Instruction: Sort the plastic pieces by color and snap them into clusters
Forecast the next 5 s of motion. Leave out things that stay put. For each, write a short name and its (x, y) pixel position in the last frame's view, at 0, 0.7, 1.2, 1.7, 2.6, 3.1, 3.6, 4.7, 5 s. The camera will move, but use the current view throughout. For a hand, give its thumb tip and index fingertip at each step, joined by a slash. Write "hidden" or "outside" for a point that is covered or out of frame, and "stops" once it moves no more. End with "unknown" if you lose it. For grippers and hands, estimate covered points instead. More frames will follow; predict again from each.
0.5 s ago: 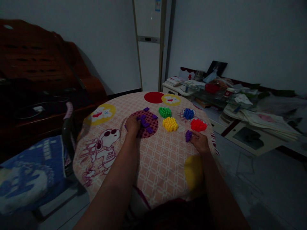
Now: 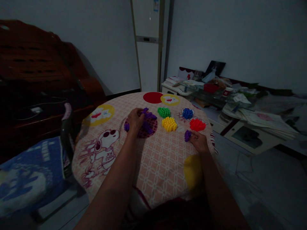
purple plastic piece: (141, 113) (184, 129) (182, 129) (198, 132) (198, 132) (196, 132) (194, 136) (192, 134) (195, 134)
left hand: (143, 115)/(144, 111) (181, 128)/(184, 125) (179, 127)/(182, 125) (183, 133)/(183, 133) (183, 140)/(186, 129) (183, 138)/(185, 129) (192, 139)/(194, 132) (187, 131)/(189, 129) (160, 117)/(161, 115)
right hand: (190, 137)/(188, 133) (194, 132)/(190, 131) (197, 133)/(197, 137) (200, 132)/(200, 133) (199, 133)/(201, 133) (198, 133)/(199, 130) (196, 136)/(194, 132) (190, 137)/(192, 133) (192, 137)/(193, 132)

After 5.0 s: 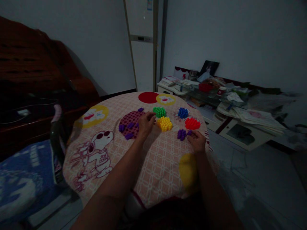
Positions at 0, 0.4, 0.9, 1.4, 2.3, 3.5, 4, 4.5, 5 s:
purple plastic piece: (142, 128) (142, 128) (142, 128) (142, 128) (142, 128) (148, 122) (176, 134) hidden hidden
purple plastic piece: (139, 124) (139, 124) (139, 124) (140, 121) (176, 132) hidden hidden hidden hidden
left hand: (154, 117)/(156, 115) (133, 117)/(134, 114) (134, 121)/(135, 118) (141, 122)/(143, 120) (175, 137)/(178, 133) (150, 123)/(150, 123) (175, 138)/(176, 136) (172, 134)/(173, 132) (145, 129)/(140, 131)

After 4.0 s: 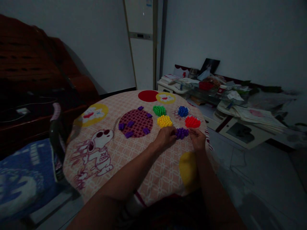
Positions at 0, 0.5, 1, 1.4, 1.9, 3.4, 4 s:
purple plastic piece: (146, 131) (146, 131) (146, 131) (154, 127) (172, 131) hidden hidden
left hand: (175, 137)/(176, 135) (172, 133)/(173, 130) (145, 128)/(140, 130) (152, 129)/(152, 127) (171, 131)/(173, 131) (172, 132)/(175, 126) (145, 110)/(140, 104)

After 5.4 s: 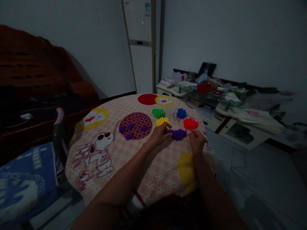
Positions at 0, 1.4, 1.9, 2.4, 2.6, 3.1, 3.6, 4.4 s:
purple plastic piece: (145, 128) hidden (144, 127) (161, 124) (174, 131) hidden hidden hidden
left hand: (171, 134)/(171, 129) (153, 119)/(154, 116) (146, 130)/(145, 127) (162, 128)/(164, 124) (174, 136)/(175, 132) (181, 138)/(181, 138) (181, 137)/(181, 136) (135, 126)/(135, 126)

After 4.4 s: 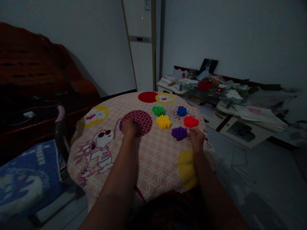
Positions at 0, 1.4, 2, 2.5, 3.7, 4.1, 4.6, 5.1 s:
purple plastic piece: (121, 127) (121, 127) (121, 127) hidden (173, 133) hidden hidden hidden
purple plastic piece: (129, 134) (129, 134) (129, 134) (129, 134) (129, 134) (129, 134) (128, 133) (168, 131)
left hand: (135, 124)/(135, 124) (187, 137)/(187, 135) (185, 138)/(186, 135) (132, 120)/(129, 117) (173, 139)/(173, 133) (164, 131)/(164, 127) (130, 136)/(128, 135) (169, 135)/(167, 132)

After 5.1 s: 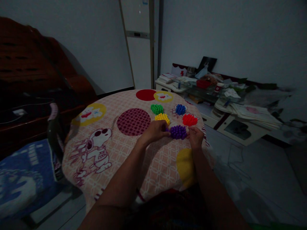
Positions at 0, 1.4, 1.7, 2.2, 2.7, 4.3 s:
left hand: (168, 134)/(166, 131) (170, 126)/(167, 126) (176, 138)/(171, 123) (182, 143)/(178, 122) (181, 142)/(180, 125) unknown
right hand: (190, 131)/(187, 128) (190, 130)/(187, 128) (191, 127)/(187, 126) (188, 124)/(182, 122) (185, 125)/(179, 124) (193, 127)/(187, 126)

